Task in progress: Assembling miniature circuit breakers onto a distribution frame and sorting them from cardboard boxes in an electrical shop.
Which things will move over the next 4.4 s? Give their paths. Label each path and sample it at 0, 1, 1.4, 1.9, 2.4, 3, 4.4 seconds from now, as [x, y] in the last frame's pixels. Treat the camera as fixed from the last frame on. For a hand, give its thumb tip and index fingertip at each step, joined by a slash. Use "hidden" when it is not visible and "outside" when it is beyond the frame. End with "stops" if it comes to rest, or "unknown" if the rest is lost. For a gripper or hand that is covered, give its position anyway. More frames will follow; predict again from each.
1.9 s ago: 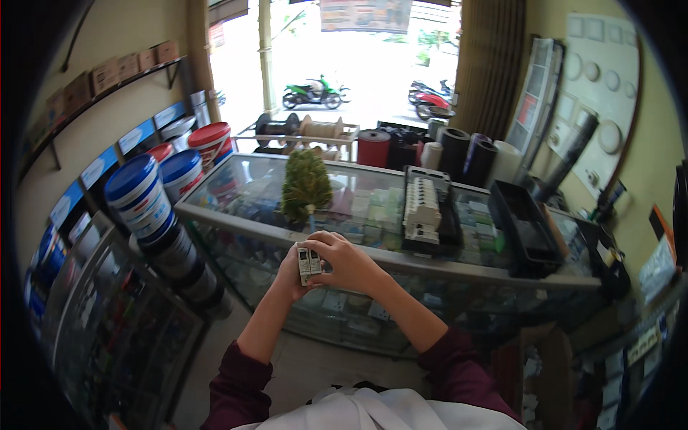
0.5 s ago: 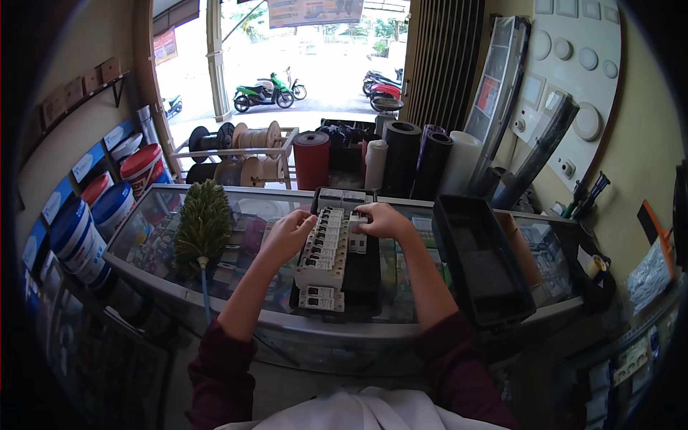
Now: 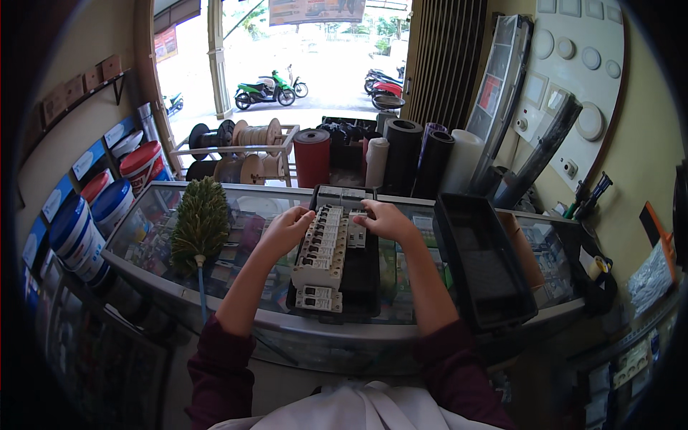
left hand: [312, 215]/[310, 218] [303, 223]/[311, 226] [309, 231]/[312, 227] [311, 235]/[313, 222] [309, 243]/[313, 227] [309, 241]/[312, 225] [269, 227]/[273, 216]
right hand: [353, 224]/[364, 204] [360, 245]/[363, 211] [360, 244]/[365, 208] [365, 245]/[372, 210] [354, 270]/[353, 251] [375, 239]/[388, 202] [409, 322]/[423, 300]

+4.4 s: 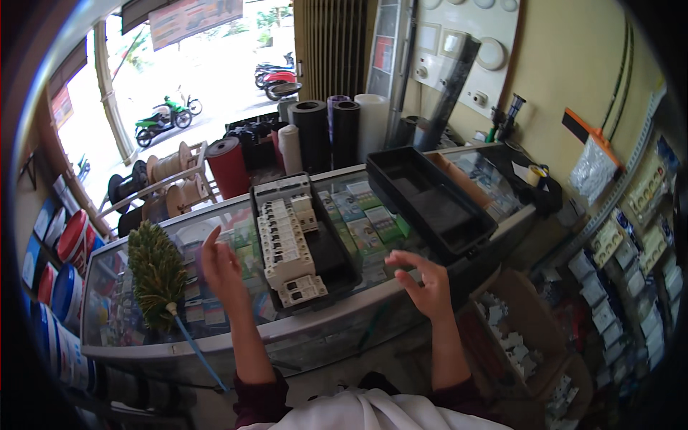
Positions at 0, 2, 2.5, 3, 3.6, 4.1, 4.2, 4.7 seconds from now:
white single circuit breaker: hidden hidden [520, 312] [485, 266] [428, 245] [390, 236] [387, 231] [316, 202]
left hand: [224, 244]/[223, 231] [484, 335]/[481, 339] [510, 315]/[513, 316] [475, 278]/[474, 270] [397, 264]/[390, 264] [284, 214]/[283, 217] [283, 211]/[280, 213] [286, 203]/[280, 196]
right hand: [393, 275]/[395, 252] [496, 351]/[495, 348] [513, 325]/[522, 305] [485, 289]/[495, 244] [419, 282]/[414, 216] [371, 261]/[393, 214] [373, 255]/[392, 208] [319, 226]/[315, 183]

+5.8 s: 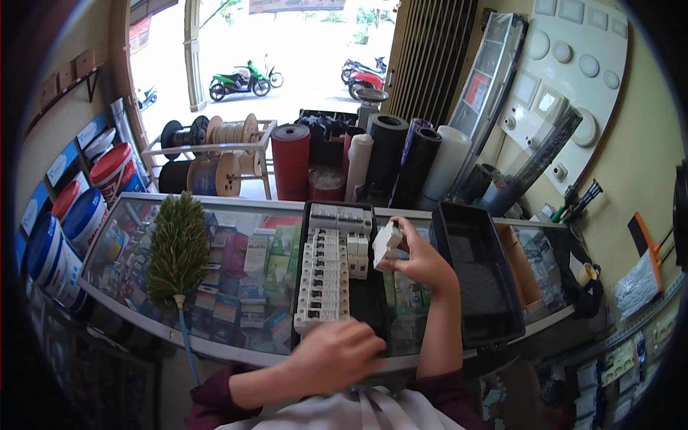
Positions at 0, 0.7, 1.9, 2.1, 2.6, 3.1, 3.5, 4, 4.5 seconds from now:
black tray of circuit breakers: [340, 277] [297, 276] [284, 264] stops
white single circuit breaker: [386, 243] [362, 264] [324, 263] [326, 261] [326, 259] [331, 258] [329, 260] [322, 265] [317, 264]
left hand: [378, 358]/[381, 334] [281, 366]/[315, 361] [310, 288]/[311, 260] [312, 284]/[313, 256] [315, 281]/[308, 268] [324, 273]/[321, 259] [325, 273]/[307, 252] [314, 281]/[297, 262] [304, 274]/[298, 260]
right hand: [382, 266]/[391, 221] [356, 287]/[372, 240] [337, 266]/[339, 254] [339, 262]/[342, 254] [342, 258]/[340, 254] [346, 253]/[339, 249] [345, 257]/[342, 255] [334, 268]/[336, 256] [318, 275]/[337, 259]

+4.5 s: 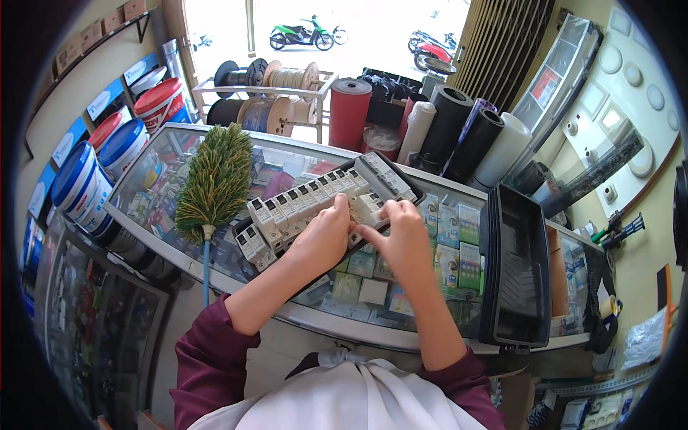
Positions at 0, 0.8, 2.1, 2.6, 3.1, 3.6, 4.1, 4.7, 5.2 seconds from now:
black tray of circuit breakers: [327, 213] [327, 213] [327, 219] [353, 220] [372, 219] stops
white single circuit breaker: [361, 218] [358, 221] [365, 235] stops
empty black plastic tray: [519, 268] [519, 268] [519, 268] [519, 268] [519, 268] [524, 276] [531, 281] stops
left hand: [345, 226]/[342, 210] [341, 242]/[333, 228] [309, 287]/[323, 268] [293, 265]/[316, 258] [319, 266]/[324, 262] [480, 339]/[482, 303] [500, 374]/[509, 351] [465, 429]/[470, 419] outside
right hand: [360, 230]/[384, 217] [380, 214]/[390, 207] [427, 198]/[422, 190] [457, 247]/[457, 238] [465, 285]/[480, 277] [505, 343]/[523, 330] [542, 389]/[560, 374] outside outside

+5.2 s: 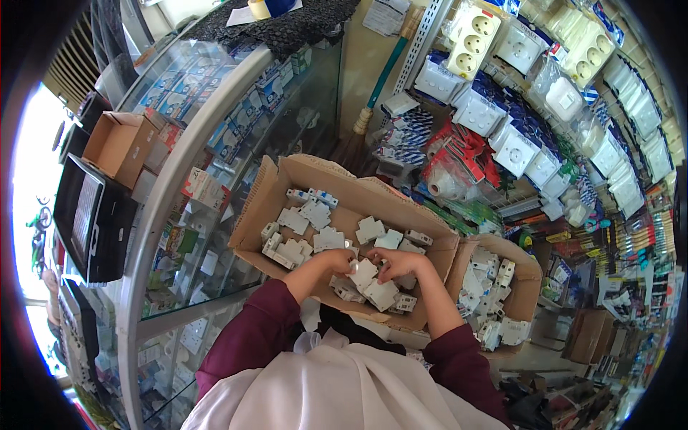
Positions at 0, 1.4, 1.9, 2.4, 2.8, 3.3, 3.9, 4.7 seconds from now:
cream circuit breaker with black switch: hidden [333, 255] [312, 278] [300, 274] [284, 273] [246, 296] [173, 355] [87, 392]
white circuit breaker with black switch: [364, 273] [343, 258] [324, 282] [335, 262] [290, 290] [257, 293] [180, 354] [83, 384]
left hand: [356, 274]/[355, 264] [317, 244]/[330, 227] [303, 259]/[321, 246] [277, 263]/[304, 248] [264, 268]/[272, 241] [226, 285]/[241, 257] [160, 334]/[178, 315] [93, 399]/[80, 382]
right hand: [379, 288]/[367, 256] [347, 278]/[348, 242] [326, 306]/[314, 266] [318, 283]/[336, 261] [283, 328]/[292, 272] [252, 331]/[247, 286] [177, 358]/[139, 345] [92, 390]/[75, 376]

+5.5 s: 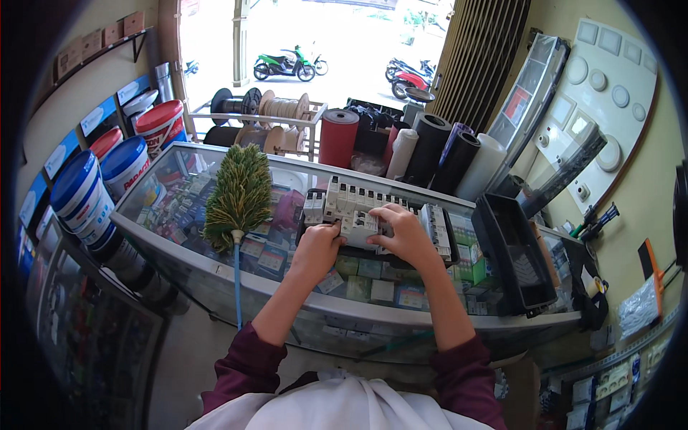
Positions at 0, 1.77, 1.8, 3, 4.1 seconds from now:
left hand: [343, 239]/[340, 227] [314, 233]/[311, 215] [310, 233]/[306, 214] [501, 398]/[506, 395] outside/[481, 426]
right hand: [369, 242]/[374, 214] [378, 236]/[378, 213] [380, 237]/[382, 214] outside/[532, 429] outside

